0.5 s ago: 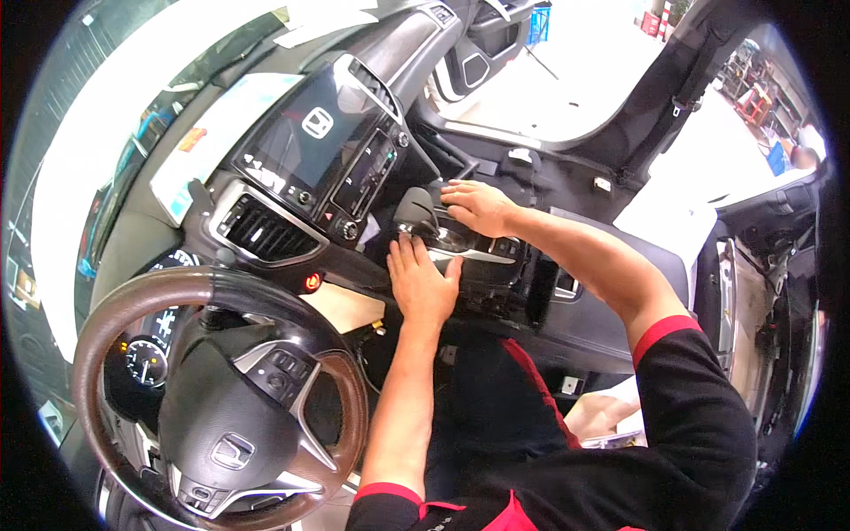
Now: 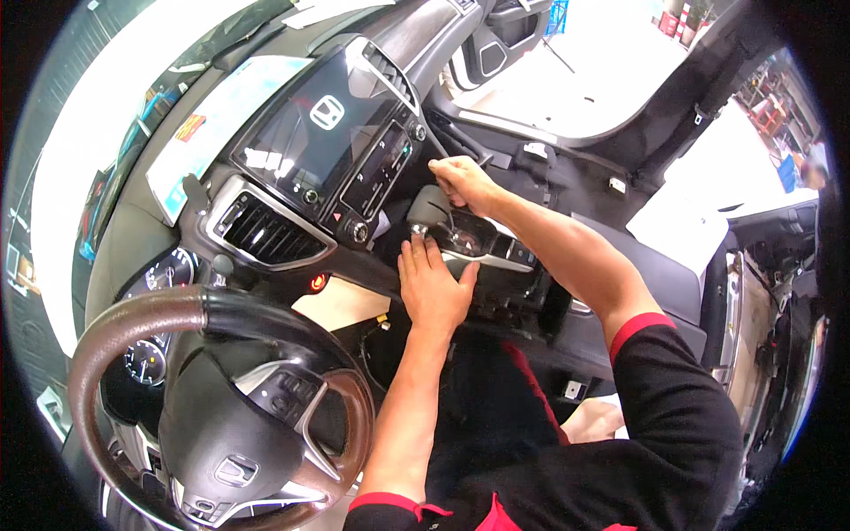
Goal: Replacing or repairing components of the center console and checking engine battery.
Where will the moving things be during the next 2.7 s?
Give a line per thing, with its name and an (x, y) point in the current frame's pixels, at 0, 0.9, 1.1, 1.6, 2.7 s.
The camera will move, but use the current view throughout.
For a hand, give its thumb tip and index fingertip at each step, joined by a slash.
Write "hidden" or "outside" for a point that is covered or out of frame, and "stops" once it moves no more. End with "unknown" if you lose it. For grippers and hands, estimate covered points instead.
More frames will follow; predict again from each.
left hand: (472, 263)/(426, 237) (467, 266)/(425, 240) (467, 266)/(426, 240) (457, 291)/(430, 266) (450, 351)/(429, 328)
right hand: (431, 157)/(446, 180) (481, 164)/(496, 190) (479, 170)/(493, 194) (438, 228)/(457, 254) (385, 244)/(380, 245)

